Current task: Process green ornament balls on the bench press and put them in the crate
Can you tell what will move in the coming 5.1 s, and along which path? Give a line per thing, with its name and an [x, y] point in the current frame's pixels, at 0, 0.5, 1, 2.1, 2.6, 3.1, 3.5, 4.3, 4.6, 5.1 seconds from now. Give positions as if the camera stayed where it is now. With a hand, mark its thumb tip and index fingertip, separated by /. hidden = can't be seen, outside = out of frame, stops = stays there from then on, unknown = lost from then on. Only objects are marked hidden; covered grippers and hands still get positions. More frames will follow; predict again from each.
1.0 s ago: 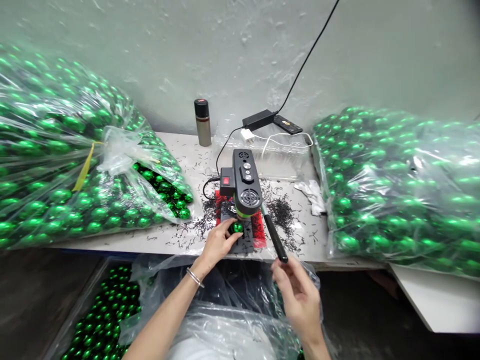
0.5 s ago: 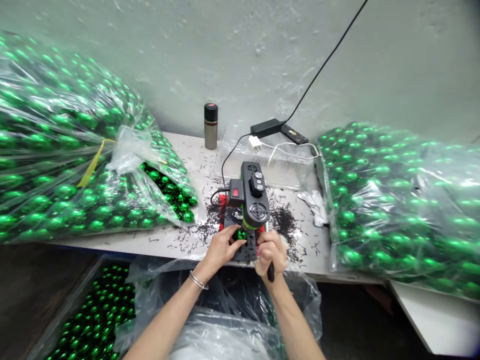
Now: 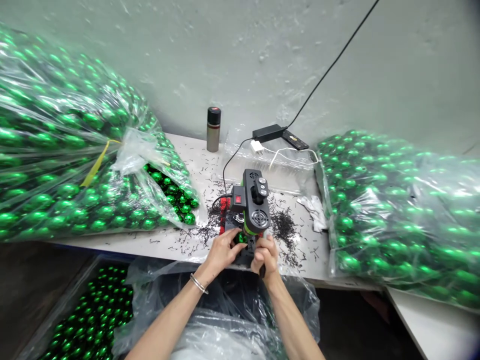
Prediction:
black bench press lever: [263, 260] [290, 259] [290, 260] [288, 263] [275, 267] [284, 263] [292, 260] [285, 266] [285, 265] [279, 268]
green ornament ball: [241, 238] [228, 280] hidden hidden hidden hidden hidden hidden hidden hidden
green ornament ball: hidden hidden hidden [241, 235] [242, 236] [242, 238] [236, 257] hidden hidden hidden
green ornament ball: hidden hidden hidden hidden hidden hidden hidden [216, 226] [238, 233] [245, 236]
left hand: [244, 241]/[244, 229] [232, 281]/[227, 256] [200, 217]/[194, 221] [242, 238]/[240, 229] [243, 241]/[241, 231] [244, 241]/[241, 230] [241, 265]/[235, 246] [218, 225]/[216, 217] [241, 235]/[237, 228] [245, 241]/[244, 232]
right hand: [260, 252]/[255, 256] [277, 238]/[271, 242] [278, 247]/[271, 250] [275, 250]/[269, 251] [271, 260]/[263, 268] unknown

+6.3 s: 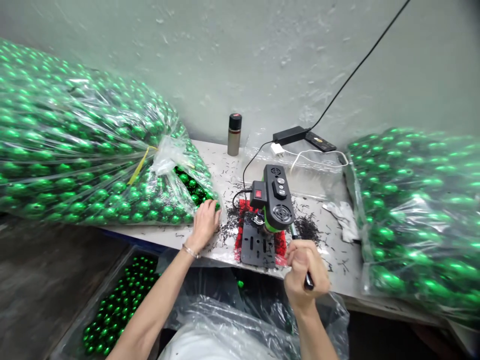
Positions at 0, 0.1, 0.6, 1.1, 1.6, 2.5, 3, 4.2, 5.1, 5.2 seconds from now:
green ornament ball: [217, 207] [220, 210] [236, 228] [259, 240] [259, 239] [258, 255] hidden hidden hidden hidden
green ornament ball: hidden hidden hidden hidden hidden hidden [215, 198] [255, 238] stops
left hand: [220, 212]/[221, 204] [218, 207]/[220, 199] [235, 225]/[236, 222] [259, 245]/[259, 234] [262, 244]/[259, 233] [262, 268]/[260, 250] [213, 203]/[217, 198] [259, 243]/[257, 235] stops
right hand: [296, 251]/[289, 268] [296, 252]/[289, 268] [296, 252]/[288, 268] [293, 255]/[286, 268] [291, 260]/[282, 269] [300, 248]/[291, 264] [298, 252]/[289, 269] [293, 255]/[285, 271] stops

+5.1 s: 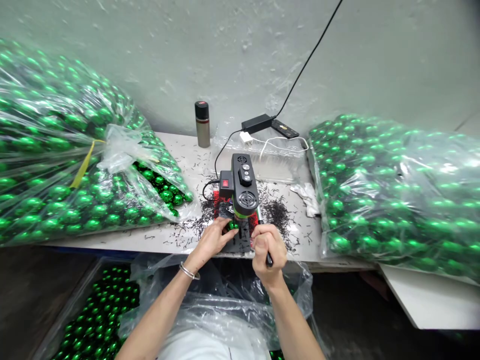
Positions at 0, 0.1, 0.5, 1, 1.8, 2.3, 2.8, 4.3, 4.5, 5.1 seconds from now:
green ornament ball: [233, 225] [235, 226] [235, 227] [235, 228] [222, 269] hidden hidden hidden hidden hidden
green ornament ball: hidden hidden hidden hidden hidden [190, 197] [217, 234] [235, 225] stops
left hand: [236, 229]/[235, 222] [237, 229]/[235, 222] [238, 230]/[235, 223] [238, 231]/[236, 224] [218, 247]/[214, 228] [195, 200]/[195, 190] [224, 233]/[224, 222] [240, 229]/[234, 221] stops
right hand: [259, 237]/[253, 249] [260, 237]/[254, 249] [258, 241]/[252, 251] [258, 250]/[249, 253] [265, 230]/[260, 249] [263, 233]/[257, 251] [263, 234]/[255, 250] [260, 239]/[254, 251] [259, 242]/[253, 253] [259, 250]/[249, 254]

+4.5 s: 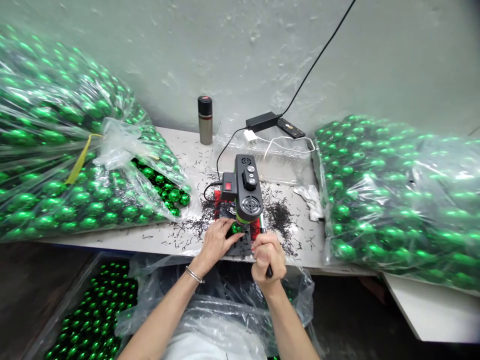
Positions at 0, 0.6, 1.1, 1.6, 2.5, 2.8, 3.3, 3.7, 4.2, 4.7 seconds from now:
black bench press lever: [267, 259] [262, 258] [277, 255] [273, 255] [274, 256] [273, 258] [272, 258] [262, 259] [257, 256] [276, 253]
green ornament ball: [237, 228] [237, 229] [234, 233] [216, 295] hidden hidden hidden hidden hidden hidden
green ornament ball: hidden hidden hidden hidden [230, 226] [233, 227] [236, 229] [237, 231] [236, 229] [231, 251]
left hand: [242, 232]/[235, 223] [241, 233]/[236, 223] [239, 236]/[236, 225] [189, 205]/[191, 203] [233, 230]/[232, 221] [236, 232]/[236, 221] [239, 233]/[237, 222] [238, 235]/[237, 223] [238, 234]/[237, 223] [232, 252]/[227, 228]
right hand: [262, 249]/[254, 260] [260, 256]/[250, 260] [269, 240]/[261, 255] [267, 240]/[260, 257] [267, 240]/[259, 257] [266, 240]/[258, 257] [264, 243]/[257, 257] [259, 254]/[251, 259] [256, 255]/[248, 258] [271, 235]/[261, 253]

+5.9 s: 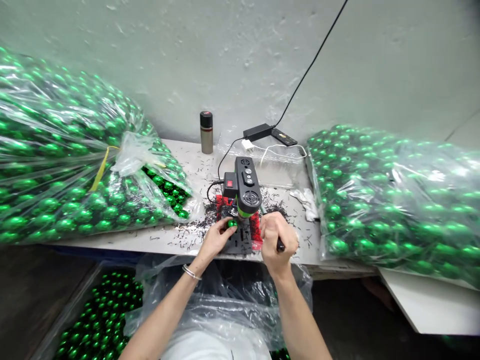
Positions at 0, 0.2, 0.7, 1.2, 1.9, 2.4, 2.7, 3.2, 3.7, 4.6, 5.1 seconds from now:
black bench press lever: [277, 238] [275, 241] [262, 253] [260, 252] [273, 245] [272, 246] [271, 247] [273, 246] [273, 248] [256, 253] [279, 238]
green ornament ball: [232, 224] [236, 227] [237, 227] [238, 227] [219, 275] hidden hidden hidden hidden hidden hidden
green ornament ball: hidden hidden hidden hidden hidden hidden [217, 222] [225, 224] [236, 230] [238, 230] [232, 248]
left hand: [235, 227]/[234, 219] [238, 231]/[236, 221] [241, 233]/[238, 225] [241, 233]/[238, 224] [192, 197]/[192, 192] unknown
right hand: [268, 223]/[262, 239] [267, 226]/[261, 241] [259, 243]/[253, 252] [256, 246]/[251, 252] [264, 230]/[259, 243] [264, 231]/[259, 247] [263, 232]/[257, 246] [264, 230]/[259, 245] [264, 230]/[259, 245] [251, 246]/[248, 252] [268, 222]/[262, 239]

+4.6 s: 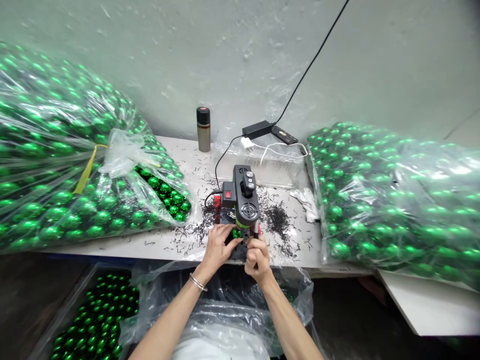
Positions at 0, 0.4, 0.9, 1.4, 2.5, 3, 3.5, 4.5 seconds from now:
black bench press lever: [257, 257] [281, 248] [275, 254] [274, 255] [278, 241] stops
green ornament ball: [237, 233] [232, 252] hidden hidden hidden hidden hidden hidden
green ornament ball: hidden hidden hidden hidden hidden [188, 196] [200, 222] [236, 233]
left hand: [240, 236]/[238, 227] [237, 257]/[231, 234] [191, 207]/[195, 200] [200, 226]/[197, 211] [180, 207]/[184, 198] [191, 198]/[190, 194] [196, 219]/[204, 220] [238, 236]/[236, 227]
right hand: [252, 252]/[248, 257] [271, 230]/[265, 249] [268, 236]/[262, 252] [267, 237]/[261, 253] unknown

